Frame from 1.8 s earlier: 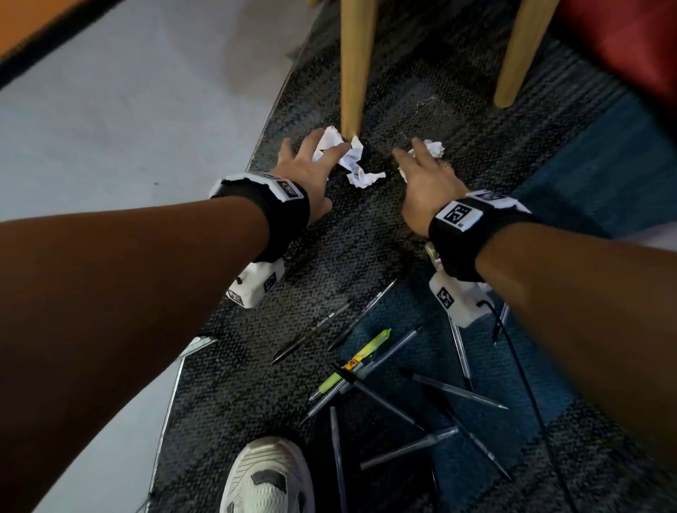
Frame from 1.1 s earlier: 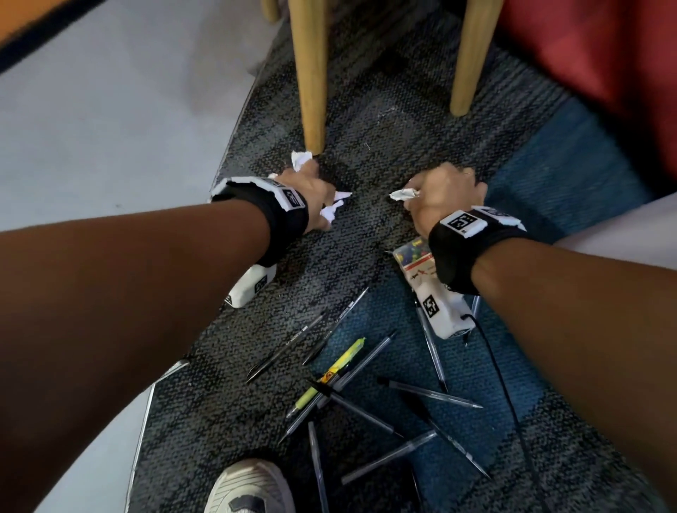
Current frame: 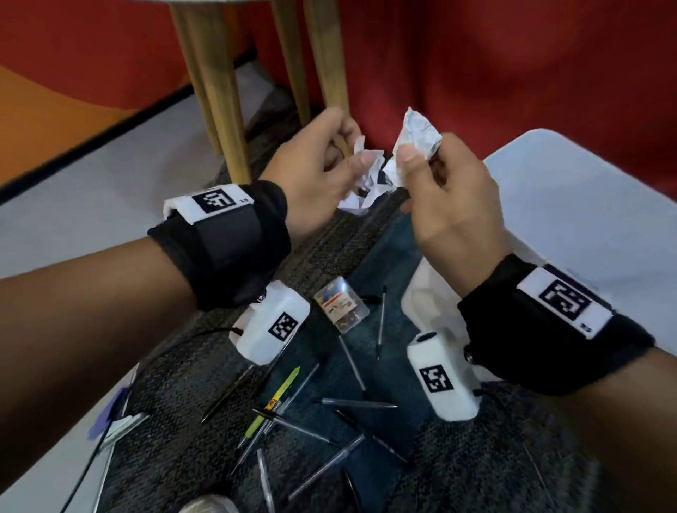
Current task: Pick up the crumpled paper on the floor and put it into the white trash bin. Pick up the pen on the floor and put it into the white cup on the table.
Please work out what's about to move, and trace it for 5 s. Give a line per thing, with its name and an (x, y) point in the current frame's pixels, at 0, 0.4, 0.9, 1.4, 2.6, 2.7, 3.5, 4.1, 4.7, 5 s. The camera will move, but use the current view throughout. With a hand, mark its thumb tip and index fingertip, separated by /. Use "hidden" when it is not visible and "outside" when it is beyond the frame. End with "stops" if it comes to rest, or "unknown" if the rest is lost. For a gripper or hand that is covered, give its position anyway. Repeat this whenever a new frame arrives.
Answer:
large crumpled white paper: (365, 180) (553, 128) (559, 241) hidden hidden hidden hidden hidden hidden hidden
crumpled white paper: (415, 143) (626, 141) hidden hidden hidden hidden hidden hidden hidden hidden
small crumpled white paper: hidden hidden hidden hidden (241, 286) (256, 286) (536, 150) hidden hidden hidden
left hand: (374, 153)/(357, 154) (576, 93)/(544, 97) (569, 200)/(603, 176) (350, 213)/(362, 208) (240, 288)/(250, 277) (262, 292)/(263, 273) (572, 173)/(554, 139) (477, 199)/(503, 174) (247, 330)/(260, 332) (257, 361)/(269, 357)
right hand: (404, 141)/(410, 177) (601, 147)/(591, 180) (584, 200)/(598, 191) (427, 203)/(427, 184) (358, 335)/(356, 330) (361, 334)/(357, 327) (500, 275)/(495, 260) (509, 299)/(505, 284) (342, 372)/(352, 370) (344, 369)/(356, 359)

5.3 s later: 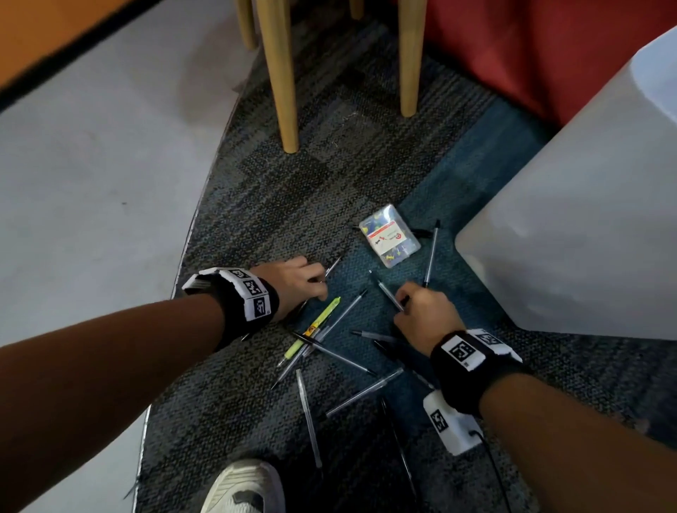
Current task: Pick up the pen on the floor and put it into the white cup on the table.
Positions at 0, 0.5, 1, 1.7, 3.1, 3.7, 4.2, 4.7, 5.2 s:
clear pen with black cap: (323, 277) (320, 296) (365, 181) hidden hidden hidden hidden hidden hidden
clear ballpoint pen: (388, 294) (403, 277) (442, 101) hidden hidden hidden hidden hidden hidden
dark pen with black cap: (279, 309) (279, 309) (279, 309) (279, 309) (279, 309) (279, 309) (279, 309) (292, 294) (271, 332)
clear pen with clear cap: (341, 317) (341, 317) (341, 317) (341, 317) (341, 317) (341, 317) (341, 317) (349, 337) (379, 303)
left hand: (296, 292)/(324, 295) (318, 301)/(328, 291) (350, 193)/(349, 185) unknown
right hand: (399, 313)/(399, 302) (408, 305)/(409, 296) (429, 159)/(428, 85) unknown

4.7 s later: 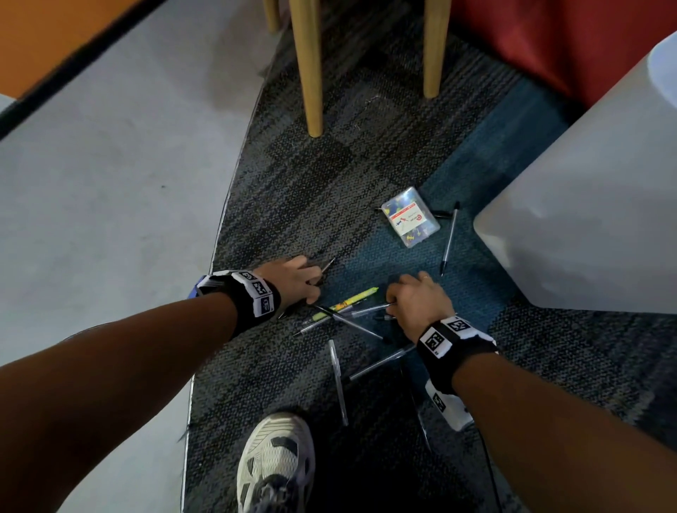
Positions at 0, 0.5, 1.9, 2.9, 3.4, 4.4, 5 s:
dark pen with black cap: (320, 271) (304, 312) hidden hidden hidden hidden hidden
clear pen with clear cap: (372, 310) (402, 280) hidden hidden hidden hidden hidden
clear pen with black end: (351, 323) (351, 323) (351, 323) (351, 323) (351, 323) (370, 346) (351, 269)
clear uncapped ballpoint pen: (413, 314) (413, 314) (413, 314) (413, 314) (413, 314) (419, 296) (424, 263)
left hand: (290, 295)/(307, 295) (300, 286)/(302, 287) unknown
right hand: (388, 304)/(391, 297) (429, 305)/(402, 263) unknown

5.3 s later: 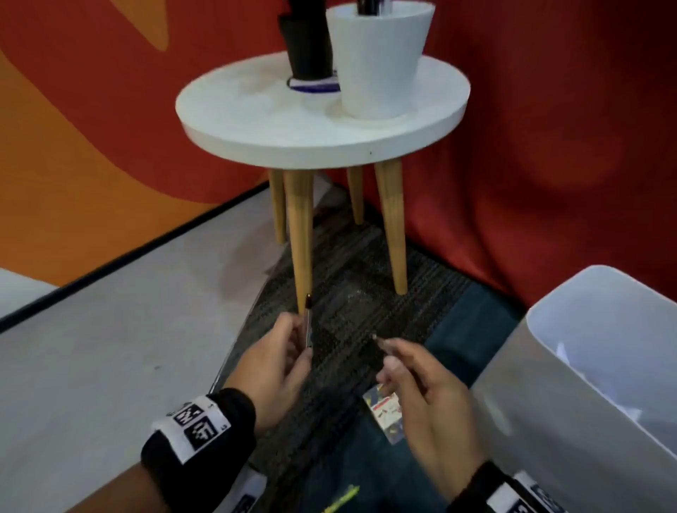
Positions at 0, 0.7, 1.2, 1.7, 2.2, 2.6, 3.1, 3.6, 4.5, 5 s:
clear pen with black end: (309, 323) outside outside (351, 18) (336, 5) stops
clear uncapped ballpoint pen: (383, 345) outside outside outside (401, 4) stops
left hand: (316, 351)/(309, 342) outside (358, 9)/outside (355, 15)/(358, 6) (386, 79)/(381, 67) (363, 333)/(366, 320) (354, 346)/(359, 344) outside outside outside
right hand: (386, 357)/(371, 350) outside outside outside (397, 82)/(411, 57) (396, 307)/(397, 301) (404, 311)/(402, 311) outside outside outside

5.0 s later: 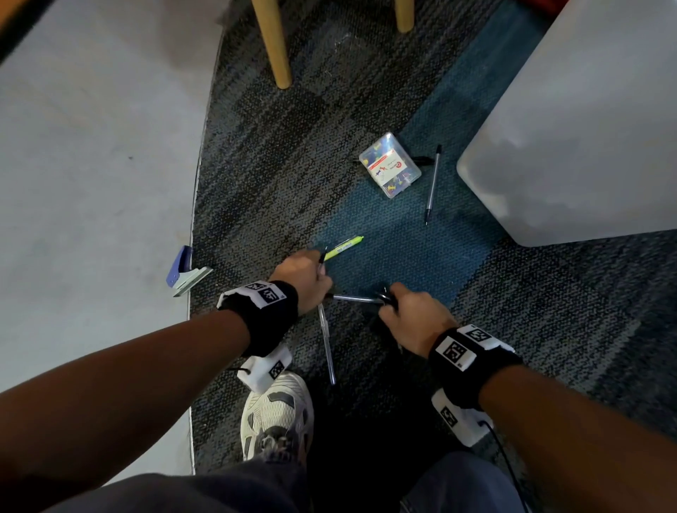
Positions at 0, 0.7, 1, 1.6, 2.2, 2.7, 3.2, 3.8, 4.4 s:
clear pen with black tip: (322, 262) (318, 278) (335, 251) (336, 209) hidden hidden hidden hidden hidden
clear capped ballpoint pen: (327, 344) (311, 344) (333, 269) (342, 234) hidden hidden hidden hidden hidden
black capped pen: (389, 297) (404, 281) (410, 268) (392, 239) hidden hidden hidden hidden hidden
slim black pen: (394, 305) (410, 281) (417, 266) (397, 241) outside hidden hidden hidden hidden
clear pen with black plug: (358, 299) (366, 296) (367, 292) (374, 285) hidden hidden hidden hidden hidden
left hand: (326, 271)/(319, 275) (326, 306)/(317, 277) (334, 276)/(328, 268) (329, 241)/(331, 237) outside unknown
right hand: (384, 305)/(394, 302) (413, 291)/(411, 281) (403, 273)/(424, 281) (384, 246)/(393, 250) outside unknown

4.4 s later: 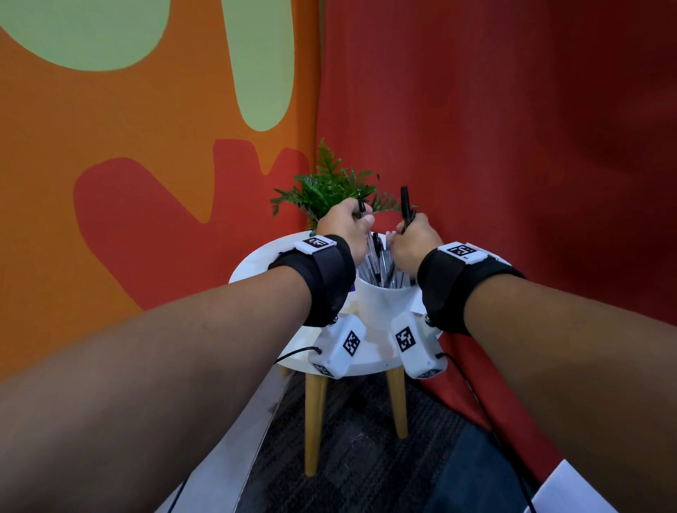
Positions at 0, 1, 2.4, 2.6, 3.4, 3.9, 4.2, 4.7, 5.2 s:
slim black pen: (408, 212) hidden (399, 205) (374, 216) hidden hidden hidden hidden hidden
left hand: (369, 212)/(372, 213) (352, 233)/(358, 212) (383, 260)/(382, 249) (368, 263)/(371, 257) (395, 463)/(380, 469) outside outside outside outside
right hand: (392, 230)/(399, 227) (408, 252)/(400, 236) (387, 214)/(383, 204) (378, 230)/(376, 220) (413, 442)/(411, 421) outside outside outside outside

